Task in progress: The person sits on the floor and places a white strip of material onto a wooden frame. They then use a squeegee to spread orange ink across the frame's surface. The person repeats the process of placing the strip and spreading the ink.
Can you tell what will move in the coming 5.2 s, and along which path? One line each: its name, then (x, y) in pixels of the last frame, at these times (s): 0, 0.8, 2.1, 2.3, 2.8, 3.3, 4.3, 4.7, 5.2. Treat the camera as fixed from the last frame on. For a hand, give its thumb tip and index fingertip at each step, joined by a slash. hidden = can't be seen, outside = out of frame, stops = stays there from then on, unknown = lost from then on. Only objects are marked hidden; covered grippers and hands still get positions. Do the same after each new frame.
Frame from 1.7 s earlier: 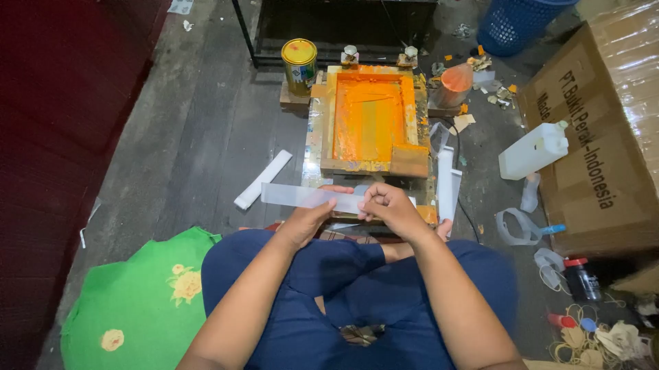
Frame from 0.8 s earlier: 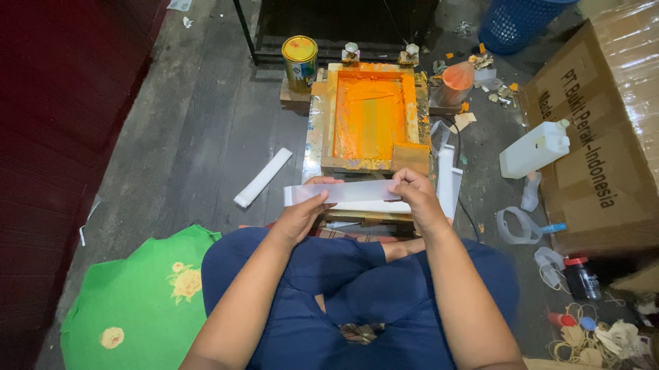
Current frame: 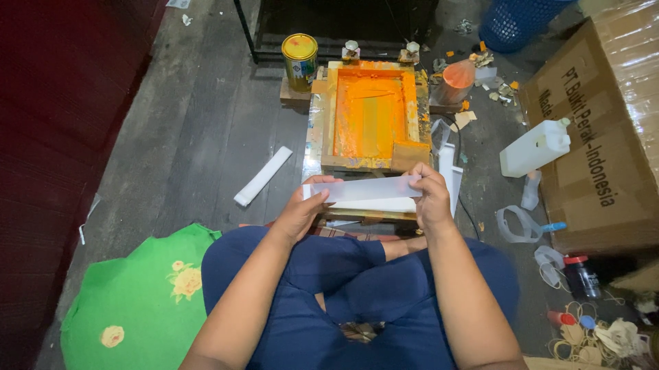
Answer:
translucent white strip: (362, 189) (362, 188) (373, 187) (374, 190) (353, 188) (306, 187) (257, 171) (259, 176) (261, 175)
left hand: (330, 188)/(334, 179) (330, 188)/(332, 179) (329, 202)/(329, 190) (332, 205)/(334, 190) (305, 203)/(309, 192) (263, 194)/(267, 185) (238, 194)/(234, 186) stops
right hand: (414, 182)/(418, 183) (413, 183)/(419, 184) (416, 172)/(423, 173) (422, 172)/(428, 170) (400, 179)/(403, 173) (348, 187)/(351, 178) (273, 142)/(269, 141) (278, 153)/(273, 144) (280, 159)/(277, 148)

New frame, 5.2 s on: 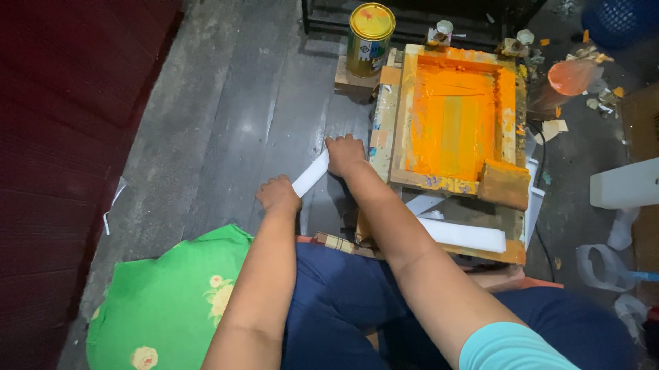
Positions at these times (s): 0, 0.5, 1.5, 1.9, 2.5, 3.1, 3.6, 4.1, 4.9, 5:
left hand: (288, 195)/(282, 187) (289, 195)/(283, 188) (290, 194)/(285, 187) (291, 196)/(284, 187) (292, 196)/(285, 187) (293, 198)/(285, 188) (300, 197)/(283, 184) (320, 174)/(291, 155) (432, 253)/(434, 210) (432, 255)/(434, 214)
right hand: (334, 157)/(330, 142) (338, 166)/(330, 144) (337, 169)/(328, 145) (337, 168)/(329, 146) (336, 169)/(329, 146) (336, 169)/(330, 146) (335, 167)/(328, 148) (353, 183)/(341, 159) (493, 252)/(493, 223) (481, 257)/(479, 225)

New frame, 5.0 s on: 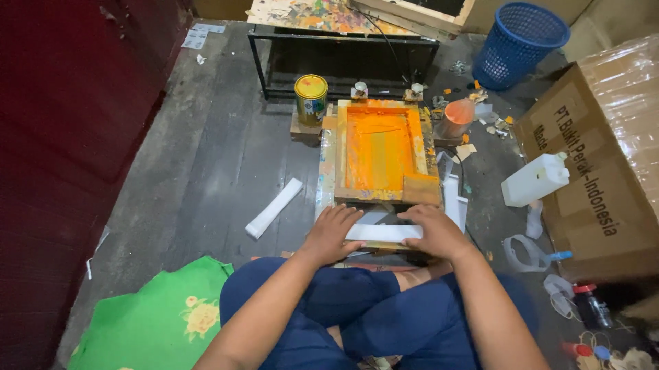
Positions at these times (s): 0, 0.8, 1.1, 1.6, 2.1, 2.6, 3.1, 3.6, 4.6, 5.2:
translucent white strip: (383, 232) (383, 229) (384, 229) (384, 228) (383, 220) (381, 213) stops
left hand: (365, 245)/(362, 211) (357, 239)/(358, 222) (357, 239)/(358, 222) (359, 234)/(359, 218) (357, 228)/(356, 207) (347, 218)/(339, 195) (339, 215)/(334, 199) (339, 215)/(335, 202) (333, 215)/(331, 205) (332, 213)/(328, 203)
right hand: (404, 241)/(400, 216) (410, 239)/(402, 221) (408, 242)/(402, 222) (410, 239)/(404, 223) (411, 235)/(408, 213) (409, 232)/(407, 209) (410, 227)/(407, 203) (405, 216)/(407, 197) (409, 215)/(406, 205) (406, 215)/(398, 199)

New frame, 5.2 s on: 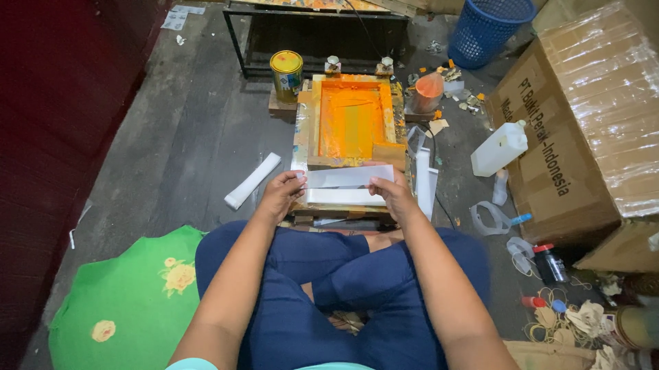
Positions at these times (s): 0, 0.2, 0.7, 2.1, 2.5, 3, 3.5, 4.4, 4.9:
translucent white strip: (346, 177) (345, 175) (354, 182) (371, 203) (370, 201) (362, 194) (346, 184) (329, 173) (329, 172)
left hand: (305, 179)/(302, 171) (304, 178)/(301, 172) (307, 181)/(302, 180) (324, 202)/(320, 203) (323, 202)/(318, 202) (315, 191)/(311, 193) (301, 179)/(298, 180) (283, 169)/(279, 176) (284, 169)/(280, 176)
right hand: (371, 177)/(366, 164) (370, 177)/(367, 169) (350, 187)/(347, 174) (328, 202)/(323, 191) (328, 202)/(323, 188) (339, 193)/(334, 180) (350, 185)/(345, 173) (369, 173)/(363, 160) (371, 172)/(364, 160)

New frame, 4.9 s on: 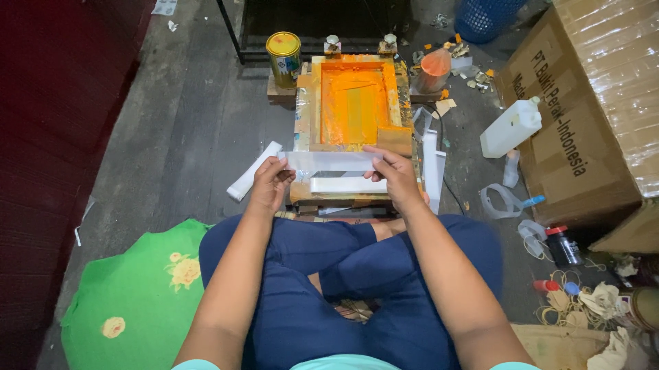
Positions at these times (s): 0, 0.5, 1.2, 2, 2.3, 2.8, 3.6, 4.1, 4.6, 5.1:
translucent white strip: (329, 160) (334, 160) (337, 157) (338, 157) (342, 159) (341, 157) (371, 174) (378, 169) (360, 153) (352, 145)
left hand: (283, 159)/(279, 166) (289, 161)/(284, 161) (292, 164)/(289, 158) (289, 168)/(293, 155) (297, 168)/(293, 159) (293, 168)/(289, 159) (317, 186)/(318, 171) (327, 178)/(327, 168) (312, 157)/(303, 150) (314, 148)/(308, 132)
right hand: (373, 159)/(365, 147) (379, 159)/(376, 150) (383, 156)/(378, 153) (385, 158)/(380, 147) (385, 161)/(384, 143) (376, 156)/(374, 139) (334, 178)/(332, 171) (345, 172)/(339, 161) (386, 147)/(382, 137) (397, 141)/(392, 134)

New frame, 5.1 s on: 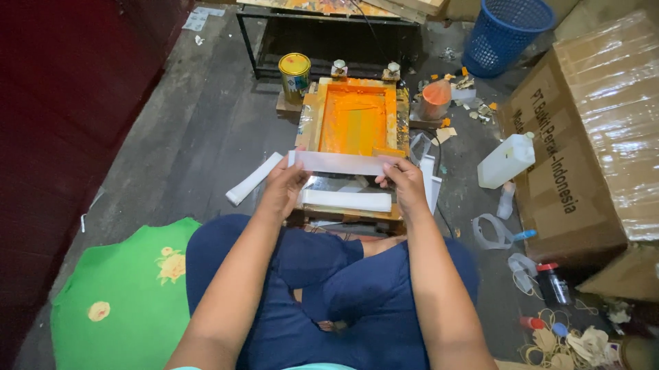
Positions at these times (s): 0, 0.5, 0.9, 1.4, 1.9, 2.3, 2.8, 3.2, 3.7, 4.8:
translucent white strip: (342, 163) (318, 171) (328, 167) (339, 169) (332, 175) (333, 180) (339, 178) (343, 170) (339, 161) (344, 158)
orange-inked wooden screen frame: (353, 122) (353, 122) (353, 122) (353, 122) (353, 122) (353, 121) (353, 104) stops
wooden squeegee: (389, 155) (389, 155) (389, 155) (389, 155) (389, 155) (378, 153) (390, 125) (394, 118) (392, 116) (390, 121)
left hand: (304, 163)/(301, 148) (318, 171)/(321, 157) (304, 165)/(304, 156) (321, 198)/(321, 184) (322, 195)/(322, 182) (319, 198)/(323, 187) (319, 203)/(323, 191) (325, 196)/(325, 184) (331, 176)/(330, 169) (349, 194)/(345, 175)
right hand: (385, 164)/(382, 157) (356, 177)/(356, 170) (366, 166)/(365, 163) (358, 136)/(359, 132) (372, 176)/(371, 145) (375, 170)/(372, 147) (376, 148)/(382, 128) (377, 139)/(392, 116) (375, 139)/(390, 115) (375, 143)/(388, 121)

